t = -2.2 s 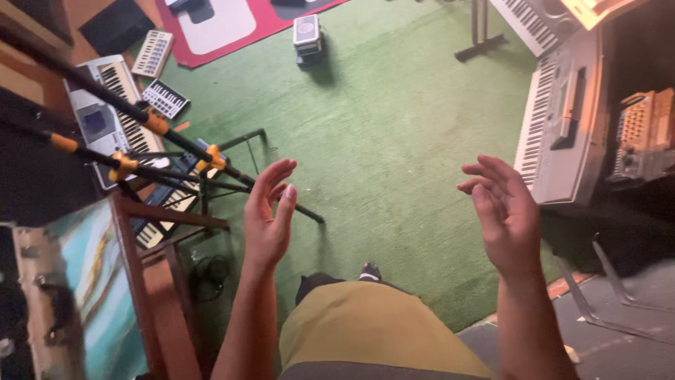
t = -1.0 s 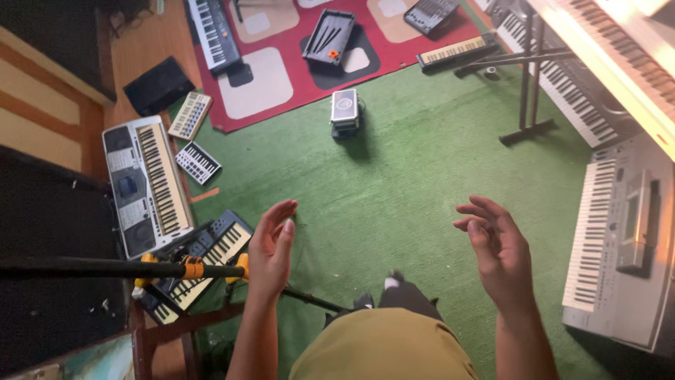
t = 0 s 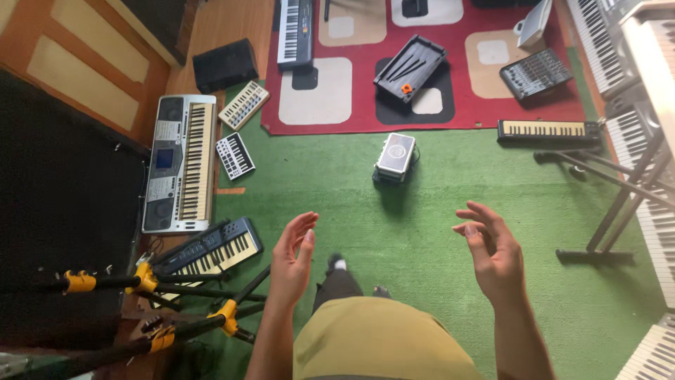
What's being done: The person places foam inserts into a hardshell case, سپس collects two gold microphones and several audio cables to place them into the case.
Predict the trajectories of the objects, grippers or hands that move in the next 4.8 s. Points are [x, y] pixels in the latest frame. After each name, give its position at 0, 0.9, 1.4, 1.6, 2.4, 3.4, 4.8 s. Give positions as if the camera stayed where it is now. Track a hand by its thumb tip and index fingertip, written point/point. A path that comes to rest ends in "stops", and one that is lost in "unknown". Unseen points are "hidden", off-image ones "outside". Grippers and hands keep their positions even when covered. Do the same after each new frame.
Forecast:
left hand: [311, 234]/[312, 216] [255, 55]/[261, 47] outside outside outside outside [403, 68]/[401, 65]
right hand: [469, 228]/[470, 205] [375, 62]/[378, 51] outside outside outside outside [401, 79]/[406, 83]

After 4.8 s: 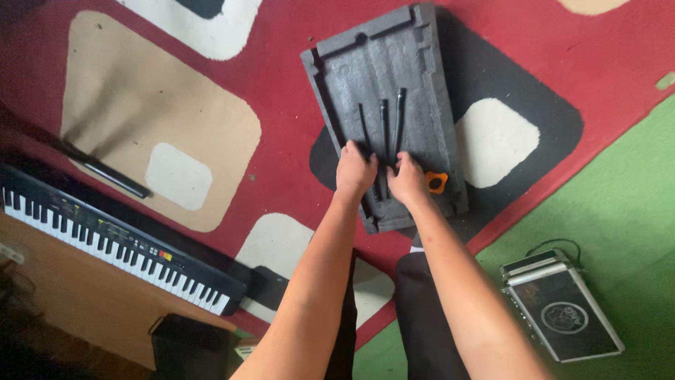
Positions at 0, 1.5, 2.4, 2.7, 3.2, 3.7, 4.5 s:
bundle of thin black rods: [385, 142] [361, 169] [293, 269] outside hidden hidden hidden
orange square plastic microphone ring: [436, 183] [424, 202] [392, 160] [392, 160] [392, 160] [392, 160] hidden
left hand: [373, 157]/[356, 148] [370, 180]/[366, 177] [298, 286]/[308, 281] outside unknown
right hand: [389, 169]/[400, 157] [412, 201]/[428, 203] [419, 257]/[428, 252] outside unknown

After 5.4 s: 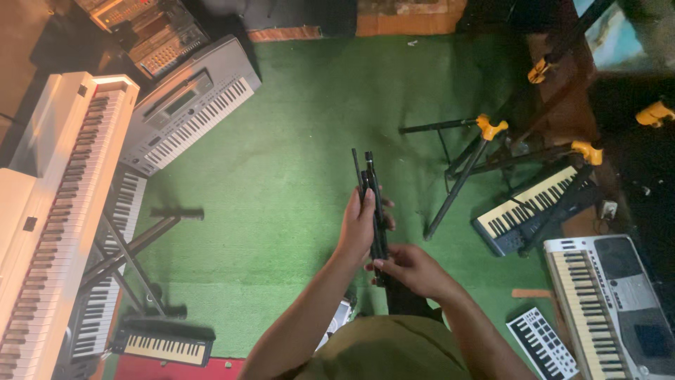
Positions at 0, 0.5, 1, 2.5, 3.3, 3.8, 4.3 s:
bundle of thin black rods: [374, 214] [420, 109] [411, 47] outside outside outside outside
left hand: [369, 194]/[379, 191] [410, 122]/[418, 124] [411, 79]/[415, 81] outside outside outside outside
right hand: [377, 263]/[368, 259] [415, 170]/[411, 175] [412, 109]/[404, 119] outside outside outside outside

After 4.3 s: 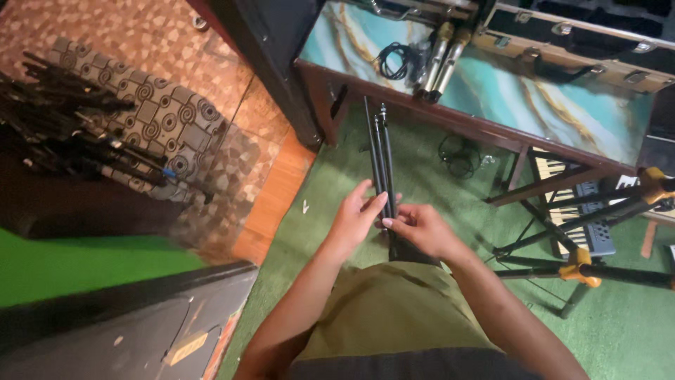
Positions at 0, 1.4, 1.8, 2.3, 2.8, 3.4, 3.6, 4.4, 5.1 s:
bundle of thin black rods: [382, 171] [466, 87] [464, 80] [464, 76] [467, 67] [467, 67] [467, 67] [467, 67] hidden
left hand: [383, 197]/[387, 189] [461, 105]/[453, 98] [456, 95]/[456, 85] [456, 92]/[452, 89] [478, 36]/[479, 23] outside outside [614, 285]/[674, 285] outside
right hand: [388, 224]/[385, 225] [457, 109]/[455, 122] [453, 102]/[460, 112] [464, 97]/[467, 94] [489, 64]/[498, 58] outside [616, 22]/outside outside outside

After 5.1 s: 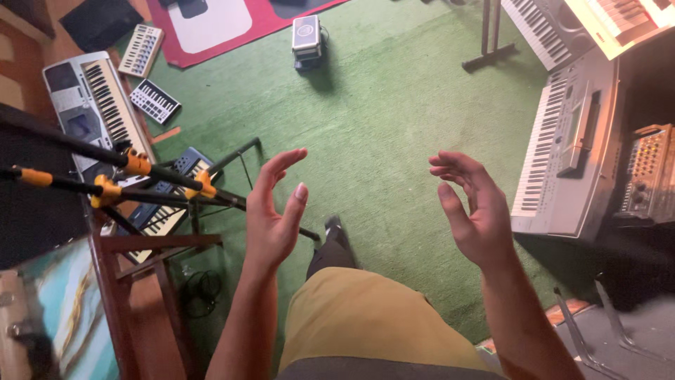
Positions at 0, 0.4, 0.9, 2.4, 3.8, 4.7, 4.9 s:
left hand: [304, 189]/[297, 153] [266, 84]/[258, 57] outside outside outside outside outside
right hand: [441, 187]/[443, 153] [393, 83]/[398, 54] outside outside outside outside outside

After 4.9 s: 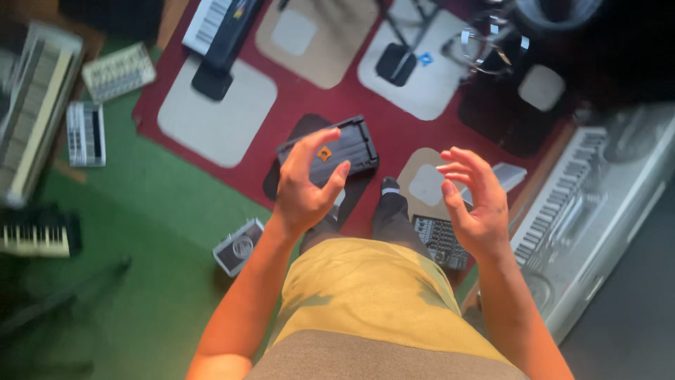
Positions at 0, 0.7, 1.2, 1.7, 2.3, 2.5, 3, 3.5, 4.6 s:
orange square plastic microphone ring: [324, 154] [324, 154] [324, 154] [327, 153] [320, 133] [315, 108] [343, 93] [384, 121] [479, 44]
left hand: [345, 161]/[332, 129] [318, 133]/[304, 121] [321, 152]/[314, 143] [329, 155]/[325, 147] [318, 127]/[314, 126] [315, 103]/[307, 96] [346, 88]/[333, 75] [383, 113]/[380, 91] [483, 33]/[477, 20]
right hand: [442, 182]/[455, 147] [356, 123]/[354, 101] [345, 140]/[346, 126] [345, 131]/[344, 122] [341, 122]/[340, 111] [345, 110]/[343, 96] [411, 89]/[413, 64] [474, 136]/[492, 100] [578, 46]/[591, 17]

